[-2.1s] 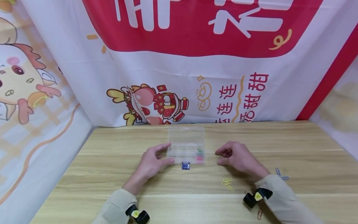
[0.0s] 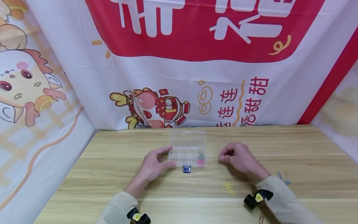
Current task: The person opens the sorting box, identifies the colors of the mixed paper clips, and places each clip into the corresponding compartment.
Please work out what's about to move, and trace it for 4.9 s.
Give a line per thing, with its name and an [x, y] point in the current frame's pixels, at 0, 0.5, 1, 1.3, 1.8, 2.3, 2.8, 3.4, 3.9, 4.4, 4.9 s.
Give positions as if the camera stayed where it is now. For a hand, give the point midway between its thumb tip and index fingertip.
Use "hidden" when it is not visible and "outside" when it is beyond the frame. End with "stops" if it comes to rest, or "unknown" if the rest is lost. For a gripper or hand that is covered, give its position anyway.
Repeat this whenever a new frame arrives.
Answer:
green paper clip: [219, 160] [211, 150] [202, 149] [200, 152] [200, 153] [200, 153] hidden hidden hidden hidden hidden
right hand: [217, 158] [209, 148] [203, 148] [201, 150] [200, 149] [212, 150] [224, 169] [224, 183] [224, 182] stops

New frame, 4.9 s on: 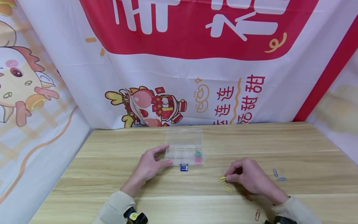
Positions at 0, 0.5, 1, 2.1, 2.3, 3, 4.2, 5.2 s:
yellow paper clip: [223, 179] [224, 174] [224, 171] [207, 150] [202, 146] [190, 148] [190, 154] [190, 154]
yellow paper clip: [223, 180] [224, 176] [226, 174] [230, 177] stops
right hand: [223, 178] [224, 173] [223, 170] [204, 149] [199, 146] [188, 147] [213, 157] [229, 178]

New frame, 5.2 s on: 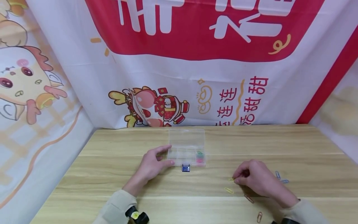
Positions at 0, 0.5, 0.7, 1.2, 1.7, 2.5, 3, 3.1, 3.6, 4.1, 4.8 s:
yellow paper clip: [232, 179] [231, 176] [226, 167] [212, 156] [197, 149] [192, 154] hidden hidden hidden hidden hidden
right hand: [230, 179] [229, 175] [224, 168] [212, 156] [198, 148] [191, 149] [195, 148] [197, 149] [213, 158] [223, 183] [226, 188]

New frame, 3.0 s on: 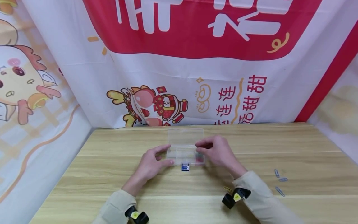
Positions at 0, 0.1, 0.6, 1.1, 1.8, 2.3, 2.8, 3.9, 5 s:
yellow paper clip: [228, 189] [228, 189] [228, 189] [228, 189] [227, 185] [227, 186] [226, 186] [225, 186] [208, 150]
right hand: [194, 147] [196, 148] [212, 157] [222, 181] [225, 186] [227, 187] [226, 187] [223, 187] [206, 150]

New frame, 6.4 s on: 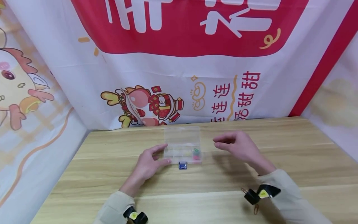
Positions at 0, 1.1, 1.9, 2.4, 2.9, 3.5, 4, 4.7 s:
blue paper clip: [279, 174] [279, 174] [279, 174] [279, 168] [261, 154] [216, 146] [191, 150] [188, 156]
right hand: [211, 142] [275, 170] [277, 172] [275, 167] [256, 154] [214, 145] [191, 151] [185, 155]

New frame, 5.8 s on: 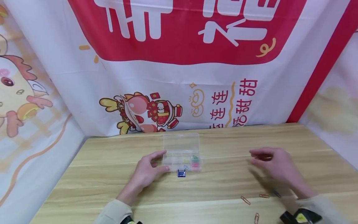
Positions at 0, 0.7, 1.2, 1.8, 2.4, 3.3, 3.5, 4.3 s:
blue paper clip: hidden hidden [271, 172] [267, 171] [245, 159] [190, 154] [188, 158] [184, 166]
right hand: [246, 157] [262, 167] [265, 170] [265, 170] [242, 159] [190, 154] [187, 159] [182, 167]

